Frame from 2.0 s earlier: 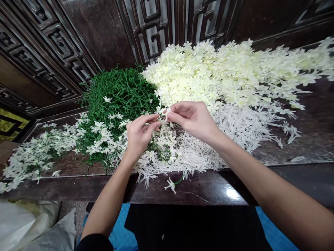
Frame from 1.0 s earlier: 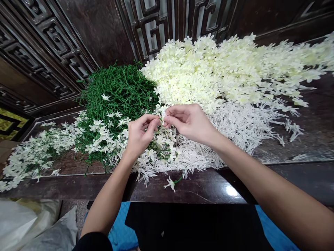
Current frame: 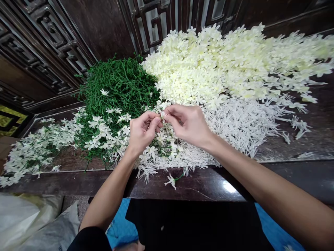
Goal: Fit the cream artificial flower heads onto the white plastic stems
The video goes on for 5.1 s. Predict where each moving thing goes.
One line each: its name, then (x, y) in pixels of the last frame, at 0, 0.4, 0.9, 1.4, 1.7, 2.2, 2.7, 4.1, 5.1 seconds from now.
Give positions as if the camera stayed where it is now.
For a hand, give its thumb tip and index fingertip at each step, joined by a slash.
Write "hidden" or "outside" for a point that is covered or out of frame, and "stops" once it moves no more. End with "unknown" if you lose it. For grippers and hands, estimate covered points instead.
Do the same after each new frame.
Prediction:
green sprig with small white flower: (162, 116) (161, 115) (143, 115) hidden hidden hidden hidden hidden hidden
thin green plastic stem: hidden hidden hidden hidden (139, 112) (121, 100) (135, 108) (157, 118) (155, 112)
cream artificial flower head: hidden hidden hidden hidden hidden hidden (193, 92) (167, 115) (166, 119)
left hand: (161, 118)/(162, 122) (160, 117)/(162, 119) (137, 101)/(138, 102) (138, 117)/(145, 107) (135, 117)/(142, 112) (122, 99)/(116, 95) (137, 104)/(128, 95) (165, 120)/(166, 115) (162, 117)/(157, 113)
right hand: (165, 118)/(162, 122) (162, 117)/(162, 119) (161, 118)/(165, 117) (159, 120)/(164, 125) (163, 107)/(169, 121) (186, 81)/(186, 96) (191, 92)/(190, 92) (167, 114)/(169, 112) (169, 125)/(170, 119)

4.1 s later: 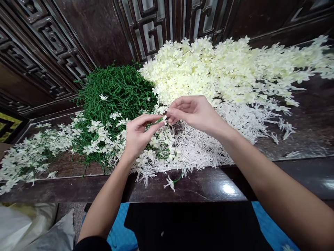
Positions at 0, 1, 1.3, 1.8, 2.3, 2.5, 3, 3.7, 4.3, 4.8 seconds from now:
thin green plastic stem: (156, 122) (154, 116) (156, 117) (154, 119) (151, 118) (151, 118) (154, 118) (143, 115) (151, 115) (151, 116)
cream artificial flower head: (165, 119) (164, 122) (163, 122) (163, 121) (161, 120) (161, 121) (163, 122) (153, 113) (161, 120) (161, 120)
left hand: (164, 124)/(164, 119) (160, 121)/(155, 118) (164, 123)/(160, 120) (163, 122)/(159, 118) (161, 120)/(160, 118) (161, 120)/(160, 118) (163, 123)/(162, 120) (153, 113)/(151, 116) (161, 117)/(154, 124) (161, 118)/(155, 124)
right hand: (165, 118)/(167, 116) (167, 128)/(168, 123) (166, 127)/(166, 123) (166, 124)/(165, 121) (164, 126)/(163, 127) (163, 126)/(163, 127) (165, 127)/(165, 128) (173, 118)/(174, 119) (164, 123)/(164, 120) (165, 123)/(166, 120)

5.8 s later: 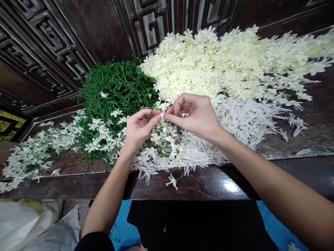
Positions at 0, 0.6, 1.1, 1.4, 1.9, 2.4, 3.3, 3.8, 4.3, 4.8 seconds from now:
thin green plastic stem: (152, 113) (154, 113) (153, 112) (152, 113) (158, 113) (158, 113) (159, 118) (159, 119) (158, 120) (155, 114)
cream artificial flower head: (162, 116) (162, 116) (161, 115) (163, 114) (167, 109) (167, 110) (164, 117) (164, 118) (163, 120) (160, 109)
left hand: (163, 118)/(160, 115) (163, 118)/(162, 115) (160, 117)/(159, 113) (164, 119)/(158, 114) (162, 116)/(161, 112) (159, 115)/(161, 115) (159, 118)/(161, 119) (160, 118)/(161, 120) (160, 118)/(161, 121) (155, 114)/(157, 114)
right hand: (162, 118)/(173, 116) (165, 118)/(176, 120) (160, 119)/(170, 115) (158, 122)/(158, 115) (163, 114)/(167, 113) (163, 115)/(166, 116) (163, 120)/(163, 123) (164, 120)/(163, 123) (165, 121)/(162, 125) (168, 105)/(169, 106)

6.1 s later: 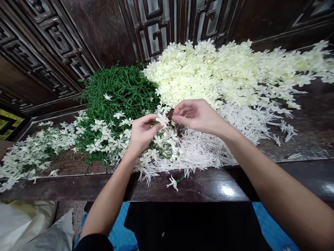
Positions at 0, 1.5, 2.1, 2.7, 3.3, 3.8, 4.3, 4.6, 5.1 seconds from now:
thin green plastic stem: (156, 123) (146, 117) (147, 117) (148, 117) (152, 118) (151, 118) (150, 118) (152, 119) (152, 120)
cream artificial flower head: (162, 120) (145, 108) (147, 109) (147, 109) (152, 111) (151, 109) (148, 109) (152, 111) (150, 111)
cream artificial flower head: hidden hidden hidden (176, 124) (170, 122) (167, 121) stops
left hand: (169, 125)/(164, 122) (163, 118)/(159, 116) (165, 119)/(161, 117) (164, 120)/(161, 118) (168, 123)/(165, 121) (164, 121)/(162, 122) (167, 120)/(162, 119) (168, 122)/(166, 121) (169, 123)/(168, 120)
right hand: (171, 123)/(172, 121) (177, 126)/(172, 129) (181, 130)/(176, 130) (180, 126)/(178, 129) (171, 123)/(171, 122) (174, 128)/(172, 128) (169, 125)/(169, 128) (169, 126)/(168, 130) (165, 124)/(166, 128)

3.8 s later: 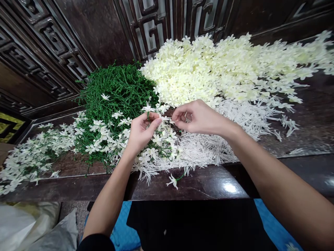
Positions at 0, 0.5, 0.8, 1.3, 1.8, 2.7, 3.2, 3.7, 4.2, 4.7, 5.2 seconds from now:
thin green plastic stem: (149, 117) (148, 117) (150, 118) (150, 119) (145, 119) (144, 118) (147, 118) (153, 120) (157, 121) (157, 122) (157, 124)
cream artificial flower head: (148, 108) (145, 108) (149, 110) (148, 110) (142, 111) (138, 108) (139, 116) (143, 118) (150, 125) (151, 127) (151, 131)
cream artificial flower head: (165, 120) (164, 119) (164, 119) (165, 121) (164, 119) (168, 116) (170, 114) (168, 117) (166, 120) stops
left hand: (163, 119)/(160, 121) (165, 118)/(161, 118) (166, 121)/(165, 120) (167, 122)/(166, 119) (164, 120)/(162, 118) (159, 118)/(156, 112) (157, 119)/(158, 113) (161, 121)/(162, 118) (160, 121)/(163, 120) (158, 123)/(163, 121) (156, 125)/(163, 121)
right hand: (172, 127)/(170, 126) (167, 123)/(168, 127) (167, 124)/(167, 128) (163, 122)/(164, 126) (165, 122)/(165, 124) (166, 118)/(168, 119) (169, 114)/(171, 117) (166, 118)/(170, 121) (166, 121)/(166, 125) stops

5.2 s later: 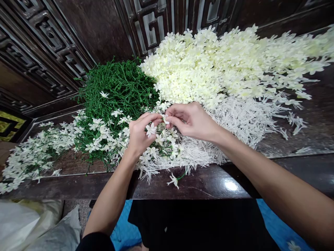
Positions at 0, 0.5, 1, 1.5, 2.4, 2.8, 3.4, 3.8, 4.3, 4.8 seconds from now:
thin green plastic stem: (157, 123) (158, 122) (158, 122) (158, 121) (158, 123) (157, 123) (150, 113) (153, 116) (155, 117) (129, 106)
cream artificial flower head: (151, 130) (151, 126) (152, 125) (151, 124) (151, 125) (152, 127) (141, 118) (144, 120) (146, 124) (119, 120)
cream artificial flower head: (165, 119) (167, 119) (167, 118) (167, 118) (165, 119) (163, 119) (160, 107) (160, 109) (161, 109) (135, 92)
left hand: (156, 123)/(164, 120) (157, 121)/(164, 120) (155, 122)/(162, 119) (156, 121)/(162, 118) (158, 121)/(164, 121) (159, 122)/(164, 122) (156, 113)/(155, 111) (157, 117)/(159, 115) (159, 118)/(162, 117) (137, 103)/(137, 106)
right hand: (165, 121)/(165, 125) (165, 122)/(166, 123) (166, 121)/(163, 122) (166, 119)/(165, 121) (168, 119)/(165, 126) (167, 121)/(164, 126) (164, 112)/(165, 105) (162, 122)/(160, 109) (164, 113)/(162, 112) (161, 130)/(160, 117)

